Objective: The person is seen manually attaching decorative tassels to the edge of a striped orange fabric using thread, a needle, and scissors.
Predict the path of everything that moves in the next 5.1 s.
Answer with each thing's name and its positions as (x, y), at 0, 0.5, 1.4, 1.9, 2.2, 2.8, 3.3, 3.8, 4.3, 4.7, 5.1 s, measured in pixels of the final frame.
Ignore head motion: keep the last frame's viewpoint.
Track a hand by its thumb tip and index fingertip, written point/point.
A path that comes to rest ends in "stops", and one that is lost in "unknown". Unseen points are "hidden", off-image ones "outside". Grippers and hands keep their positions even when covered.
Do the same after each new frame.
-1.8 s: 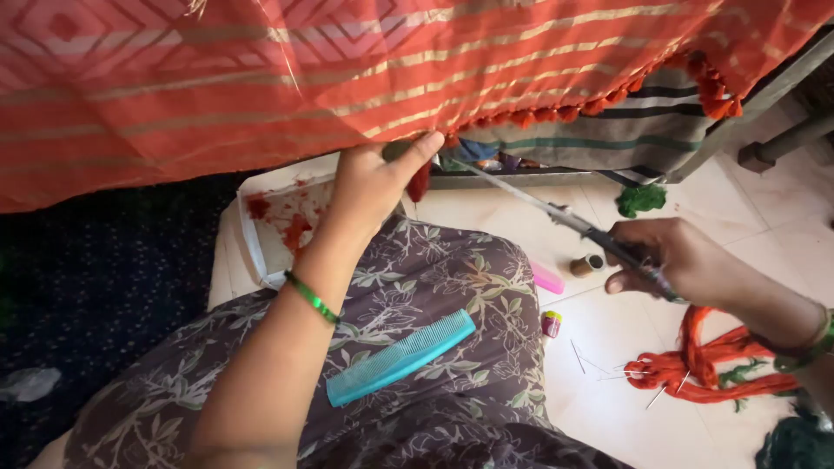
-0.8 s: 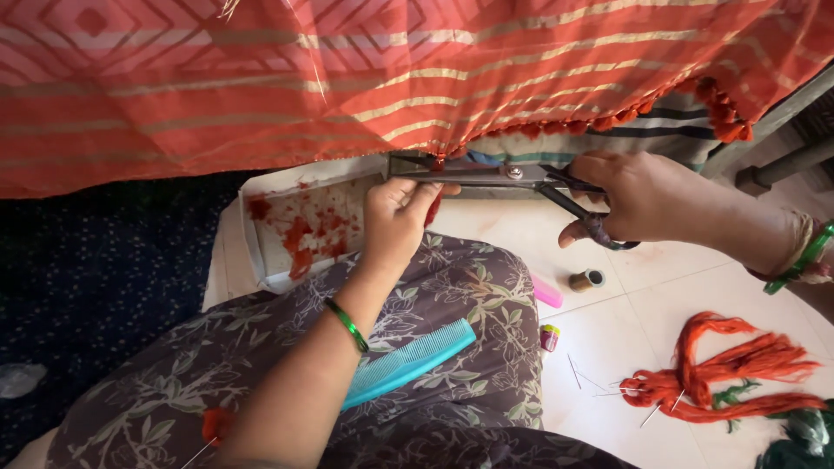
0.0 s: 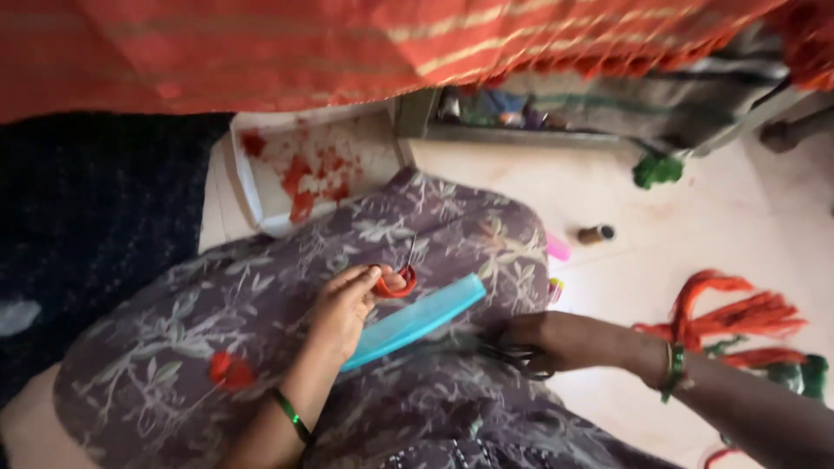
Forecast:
striped orange fabric: (365, 46) (365, 46) (413, 30) (393, 42) (391, 42) (395, 34) (410, 15) (437, 17) (427, 12) (414, 25) (421, 31)
red thread bundle with needle: (396, 283) (362, 249) (469, 207) (472, 216) (468, 210) (463, 208) (444, 210) (467, 201) (462, 196) (505, 125) (517, 201)
left hand: (371, 273)/(385, 272) (325, 243)/(337, 233) (436, 135)/(464, 155) (443, 188)/(453, 176) (447, 187)/(455, 173) (442, 185)/(449, 180) (439, 161)/(454, 203) (438, 157)/(457, 159) (441, 143)/(472, 151) (440, 140)/(466, 148) (464, 181)/(463, 159)
right hand: (531, 375)/(507, 344) (420, 251)/(406, 242) (497, 167)/(488, 165) (479, 188)/(469, 189) (474, 183)/(468, 182) (487, 176)/(474, 174) (470, 177)/(475, 145) (502, 166)/(511, 165) (543, 106)/(543, 112) (642, 56)/(655, 69) (684, 185)/(661, 184)

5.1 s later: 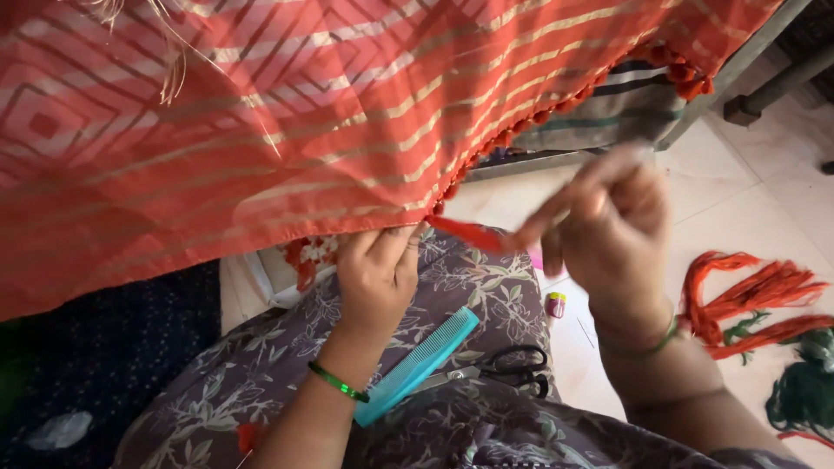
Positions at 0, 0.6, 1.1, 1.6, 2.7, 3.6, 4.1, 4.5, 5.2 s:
turquoise comb: (417, 366) (417, 366) (417, 366) (410, 366) (489, 211) (429, 363) (440, 361) stops
striped orange fabric: (345, 117) (349, 118) (342, 119) (348, 115) (342, 111) (337, 108) (343, 112) (334, 107) (316, 105)
red thread bundle with needle: (467, 233) (417, 224) (416, 214) (404, 206) (402, 217) (407, 217) (422, 221) (425, 232) (424, 228)
left hand: (422, 222)/(417, 204) (417, 226)/(432, 226) (413, 192)/(413, 179) (407, 181)/(409, 168) (401, 184)/(410, 185) (404, 214)/(418, 217) (405, 220)/(409, 207) (418, 207)/(431, 210) (417, 202)/(423, 214)
right hand: (598, 190)/(582, 191) (455, 197)/(437, 203) (424, 207)/(422, 225) (436, 355)/(413, 349) (476, 224)/(452, 221) (435, 313)/(445, 291) (428, 199)/(417, 207) (428, 228)/(423, 238) (289, 79)/(303, 73)

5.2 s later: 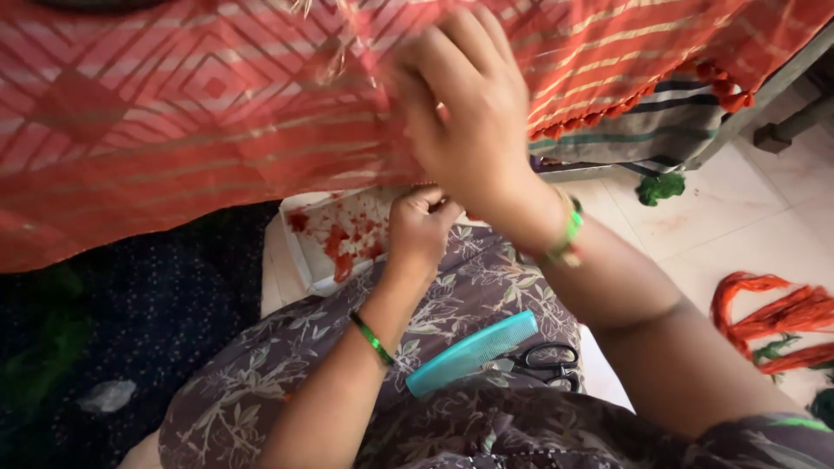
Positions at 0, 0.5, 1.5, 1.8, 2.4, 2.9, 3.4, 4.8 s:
striped orange fabric: (380, 98) (417, 94) (419, 98) (419, 99) (418, 100) (414, 114) (408, 106) (414, 103)
red thread bundle with needle: (472, 218) (472, 215) (469, 212) (468, 212) (464, 212) (466, 213) (453, 217) (472, 237)
thin gold thread strand: (373, 72) (478, 225) (467, 216) (478, 249) (450, 233) (459, 228) (460, 245) (476, 207)
right hand: (390, 64)/(406, 59) (510, 260)/(508, 260) (483, 265)/(466, 218) (509, 276)/(503, 226) (524, 276)/(520, 228) (643, 268)/(642, 233) (483, 253)/(482, 238) (495, 207)/(493, 185)

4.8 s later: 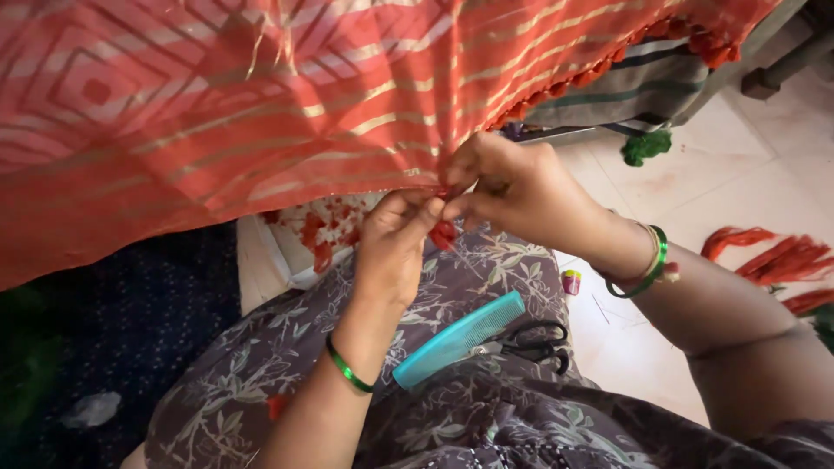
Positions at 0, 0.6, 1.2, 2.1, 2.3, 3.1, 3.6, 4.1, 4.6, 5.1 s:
striped orange fabric: (367, 94) (374, 101) (369, 97) (372, 103) (373, 102) (365, 103) (363, 103) (359, 102) (357, 106) (357, 109)
red thread bundle with needle: (442, 232) (434, 230) (427, 228) (441, 203) (434, 212) (436, 217) (437, 222) (432, 226) (424, 214) (434, 223)
thin gold thread strand: (440, 202) (441, 200) (442, 199) (443, 194) (439, 196) (423, 197) (428, 197) (433, 196) (422, 203) (429, 204)
left hand: (434, 203)/(436, 197) (424, 216)/(405, 215) (424, 216)/(423, 206) (439, 207)/(429, 200) (436, 209)/(422, 207) (407, 198)/(399, 198) (420, 200)/(415, 206) (425, 211)/(432, 208) (420, 218)/(414, 224) (424, 219)/(429, 210)
right hand: (457, 202)/(454, 179) (423, 195)/(390, 185) (484, 200)/(469, 191) (457, 190)/(456, 188) (450, 198)/(445, 198) (441, 200)/(443, 204) (439, 201)/(440, 203) (440, 202)/(444, 203) (434, 204)/(437, 200) (465, 212)/(445, 200)

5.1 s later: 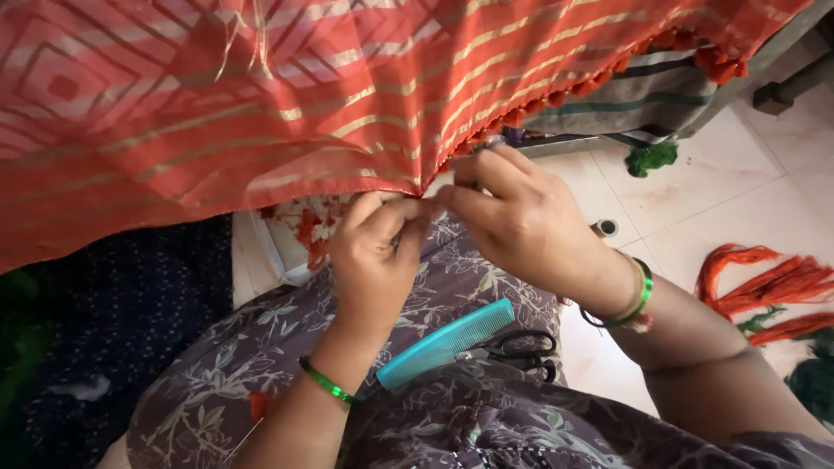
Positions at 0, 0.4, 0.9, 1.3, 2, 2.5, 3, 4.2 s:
red thread bundle with needle: (432, 218) (440, 225) (450, 234) (421, 204) (419, 208) (417, 211) (411, 213) (418, 231)
thin gold thread strand: (427, 198) (402, 187) (431, 214) (423, 195) (443, 205) (422, 205) (417, 197) (414, 202)
left hand: (422, 214)/(427, 205) (411, 207)/(409, 204) (422, 219)/(423, 214) (429, 227)/(423, 221) (430, 187)/(428, 169) (405, 217)/(397, 211) (398, 204)/(390, 206) (397, 195)/(390, 202)
right hand: (463, 208)/(444, 195) (440, 216)/(409, 199) (440, 230)/(436, 201) (439, 174)/(435, 168) (453, 217)/(451, 211) (466, 207)/(448, 198) (485, 204)/(448, 199) (464, 213)/(453, 212)

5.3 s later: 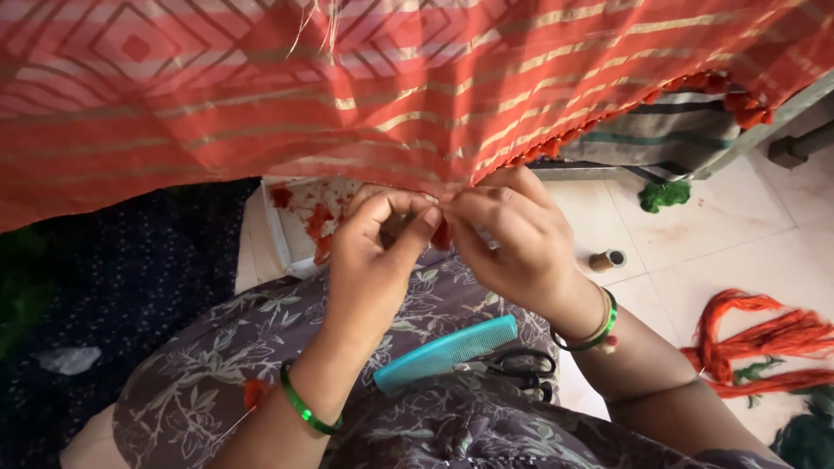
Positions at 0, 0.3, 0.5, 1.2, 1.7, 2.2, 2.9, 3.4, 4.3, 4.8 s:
black-handled metal scissors: (474, 367) (474, 367) (474, 367) (474, 367) (474, 367) (480, 376) (566, 299) (529, 274) (546, 208) (507, 185)
red thread bundle with needle: (442, 234) (442, 234) (442, 234) (442, 234) (442, 234) (429, 183) (421, 190) (421, 196) (429, 207) (426, 209)
thin gold thread strand: (440, 203) (446, 209) (450, 213) (457, 210) (438, 194) (434, 180) (435, 179) (421, 187) hidden hidden
left hand: (432, 213)/(432, 215) (438, 216)/(431, 205) (445, 219)/(441, 213) (437, 213)/(421, 214) (421, 207)/(415, 205) (417, 196)/(422, 192) (421, 210)/(420, 212) (406, 196)/(401, 201) (432, 184)/(442, 181) (427, 188)/(440, 191)
right hand: (454, 209)/(455, 198) (455, 207)/(444, 192) (485, 221)/(466, 205) (493, 216)/(494, 209) (490, 226)/(493, 219) (531, 419)/(510, 381) (586, 381)/(594, 358) (581, 342)/(566, 328) (577, 281)/(597, 228) (549, 252)/(577, 207)

